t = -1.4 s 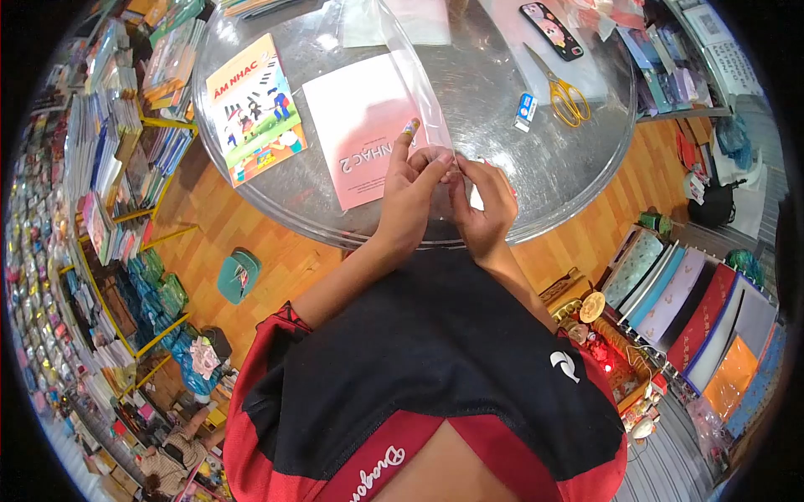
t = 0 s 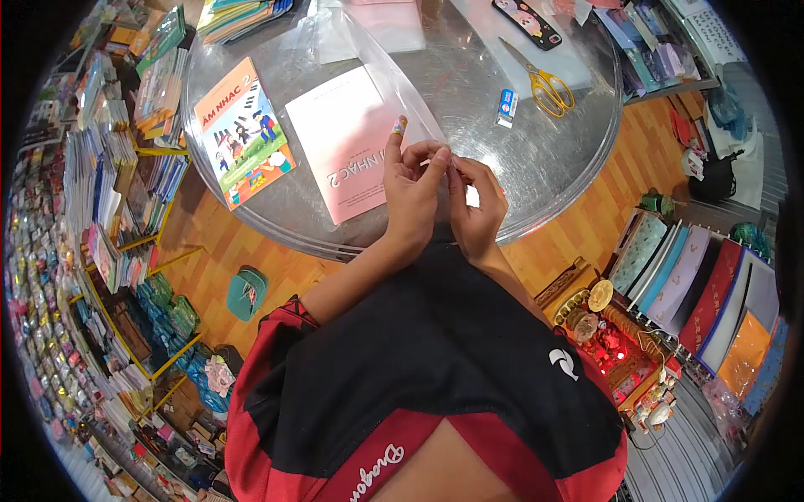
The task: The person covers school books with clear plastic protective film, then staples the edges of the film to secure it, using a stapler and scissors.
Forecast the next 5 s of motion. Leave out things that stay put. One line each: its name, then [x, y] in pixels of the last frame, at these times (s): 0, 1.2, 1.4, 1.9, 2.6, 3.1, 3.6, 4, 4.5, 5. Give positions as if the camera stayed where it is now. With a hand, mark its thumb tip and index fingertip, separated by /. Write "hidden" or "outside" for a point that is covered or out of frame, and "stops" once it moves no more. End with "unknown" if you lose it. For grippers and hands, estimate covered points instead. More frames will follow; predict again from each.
music textbook with clear plastic cover: [359, 141] [352, 146] [359, 141] [348, 137] [377, 125] [385, 127] stops
red stapler: [485, 182] [485, 182] [485, 182] [485, 182] [485, 182] [485, 182] [480, 195] [440, 209] [446, 199] [440, 199]
left hand: [446, 154]/[404, 125] [440, 161]/[393, 110] [401, 172]/[356, 117] [347, 207]/[333, 178] [416, 192]/[414, 165] [413, 179]/[401, 144] [419, 173]/[419, 149] [431, 171]/[431, 145] stops
right hand: [453, 173]/[457, 160] [452, 180]/[448, 161] [435, 185]/[420, 172] [406, 169]/[406, 144] [431, 185]/[425, 186] [437, 187]/[446, 173] [475, 178]/[480, 171] [449, 190]/[437, 183] [458, 179]/[445, 174] [449, 179]/[439, 179]

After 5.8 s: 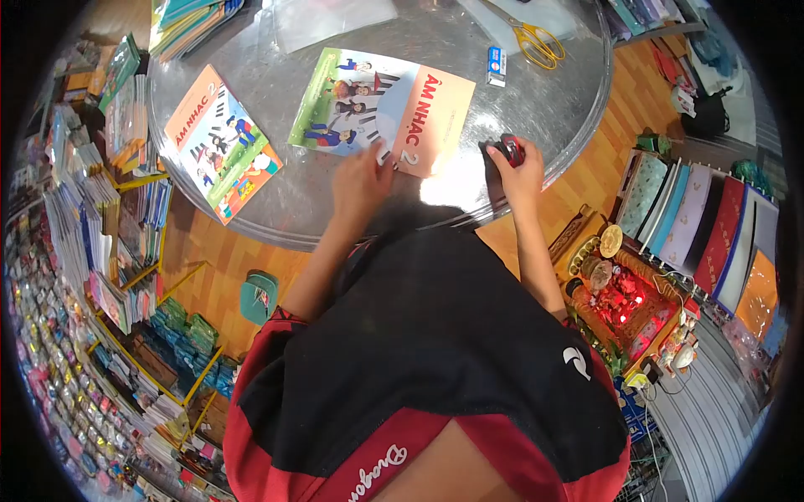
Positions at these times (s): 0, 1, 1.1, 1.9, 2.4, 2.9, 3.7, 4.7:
music textbook with clear plastic cover: [382, 109] [376, 93] [376, 88] [401, 93] [418, 93] [407, 90] [390, 76] [420, 84]
left hand: [394, 164]/[381, 146] [305, 101]/[290, 95] [309, 109]/[292, 104] [369, 150]/[376, 147] [399, 155]/[414, 147] [381, 183]/[381, 180] [365, 159]/[351, 144] [376, 154]/[362, 134]
right hand: [491, 149]/[510, 143] [428, 114]/[426, 124] [439, 87]/[438, 84] [460, 119]/[468, 98] [469, 142]/[457, 140] [454, 147]/[448, 134] [416, 142]/[417, 117] [417, 149]/[409, 152]

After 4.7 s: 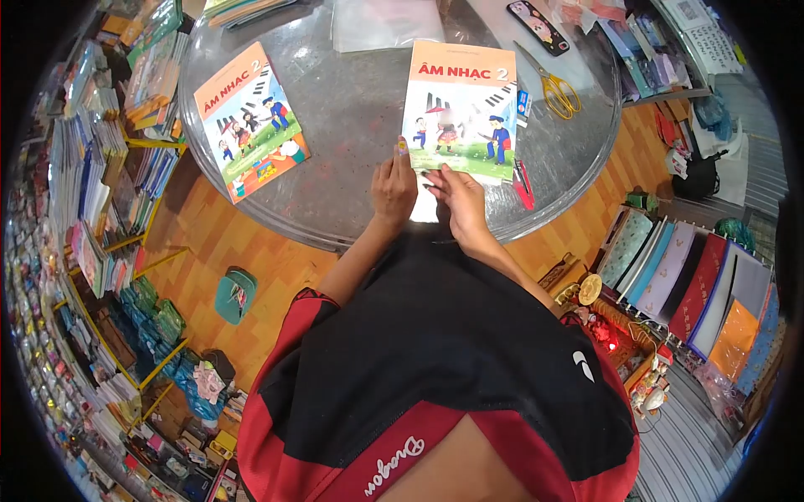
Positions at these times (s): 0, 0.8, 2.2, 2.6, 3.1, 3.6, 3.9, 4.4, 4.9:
red stapler: [523, 184] [523, 184] [523, 184] [523, 184] [527, 195] [468, 187] [467, 179] [483, 183] [537, 162]
left hand: [406, 164]/[400, 142] [435, 156]/[444, 152] [447, 162]/[459, 159] [451, 162]/[457, 155] [448, 157]/[461, 150] [450, 162]/[465, 156] [451, 161]/[467, 158] [449, 158]/[466, 154] [442, 155]/[452, 150]
right hand: [447, 166]/[437, 169] [512, 171]/[508, 158] [500, 169]/[518, 155] [552, 172]/[559, 164] [534, 176]/[541, 173] [462, 172]/[464, 169] [462, 164]/[465, 162] [473, 181]/[476, 174] [537, 161]/[550, 149]

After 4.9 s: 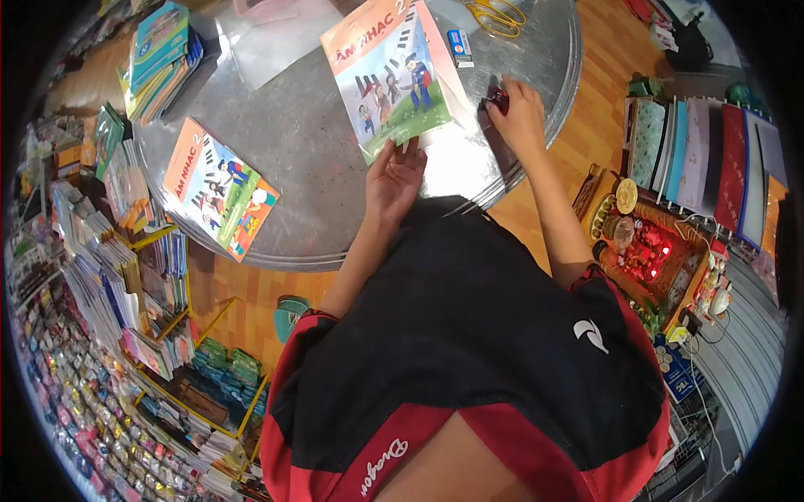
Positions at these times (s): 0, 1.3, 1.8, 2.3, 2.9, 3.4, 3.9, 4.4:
music textbook with clear plastic cover: [389, 75] [364, 83] [353, 90] [352, 91] [340, 103] [343, 118] [396, 198] [396, 213]
left hand: [386, 144]/[393, 134] [298, 171]/[269, 158] [298, 181]/[257, 179] [310, 191]/[260, 194] [311, 187]/[248, 210] [337, 196]/[282, 210] [390, 276]/[350, 316] [384, 283]/[342, 330]
right hand: [496, 99]/[505, 79] [382, 160]/[371, 146] [313, 178]/[314, 184] [297, 188]/[309, 187] [306, 181]/[314, 183] [342, 181]/[335, 171] [387, 273]/[386, 268] [380, 282]/[374, 279]

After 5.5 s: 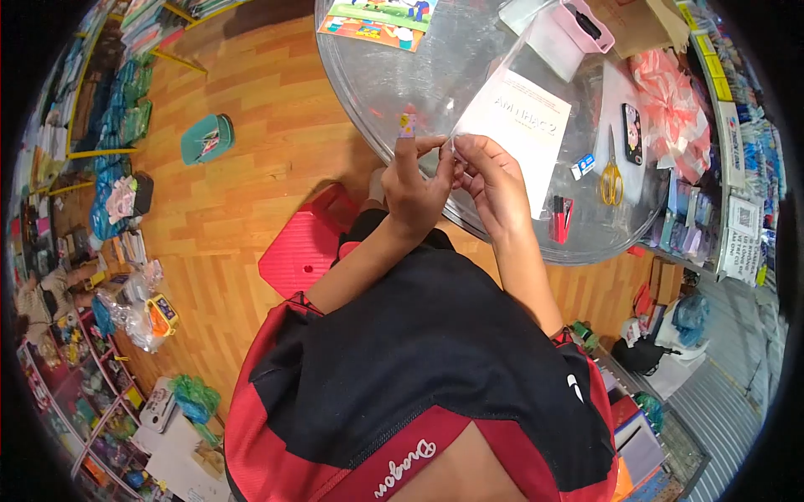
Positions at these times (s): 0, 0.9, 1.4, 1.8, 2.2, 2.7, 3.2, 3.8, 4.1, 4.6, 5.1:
music textbook with clear plastic cover: [513, 131] [501, 125] [516, 136] [545, 153] [529, 147] [514, 134] [509, 133] stops
red stapler: [562, 218] [562, 218] [562, 218] [562, 218] [562, 218] [562, 218] [562, 218] [529, 236] [507, 227] [507, 219] [506, 215]
left hand: [449, 149]/[419, 121] [453, 159]/[415, 108] [447, 161]/[426, 105] [492, 180]/[495, 130] [495, 214]/[492, 226] [474, 177]/[475, 186] [487, 194]/[486, 198] [493, 195]/[490, 199] stops
right hand: [465, 144]/[456, 144] [472, 157]/[466, 147] [459, 165]/[454, 149] [489, 202]/[503, 191] [548, 218]/[541, 225] [500, 198]/[487, 202] [533, 203]/[544, 203] [547, 220]/[529, 219] [520, 203]/[504, 203] [517, 192]/[504, 197] [513, 186]/[504, 190]

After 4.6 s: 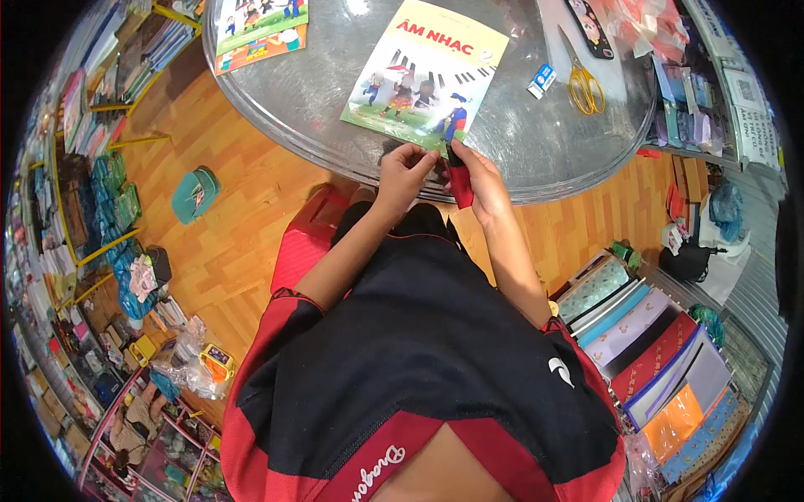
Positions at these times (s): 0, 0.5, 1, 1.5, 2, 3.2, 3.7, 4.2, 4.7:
music textbook with clear plastic cover: [427, 75] [426, 75] [428, 76] [421, 79] [447, 53] [407, 50] [412, 42] [413, 43] [409, 51]
red stapler: [459, 176] [456, 171] [521, 155] [526, 156] [521, 150] [525, 160] [525, 160] [525, 160] [520, 153]
left hand: [438, 155]/[435, 159] [436, 153]/[435, 157] [441, 142]/[426, 131] [458, 128]/[460, 95] [390, 73]/[366, 21] [386, 16]/outside [365, 33]/[359, 24] [377, 112]/[380, 111] [361, 99]/[369, 97]
right hand: [458, 141]/[448, 152] [452, 136]/[445, 145] [506, 147]/[519, 147] [512, 150]/[536, 145] [509, 148]/[533, 138] [454, 108]/[451, 103] [424, 112]/[405, 111] [421, 106]/[413, 101] [521, 153]/[545, 142]

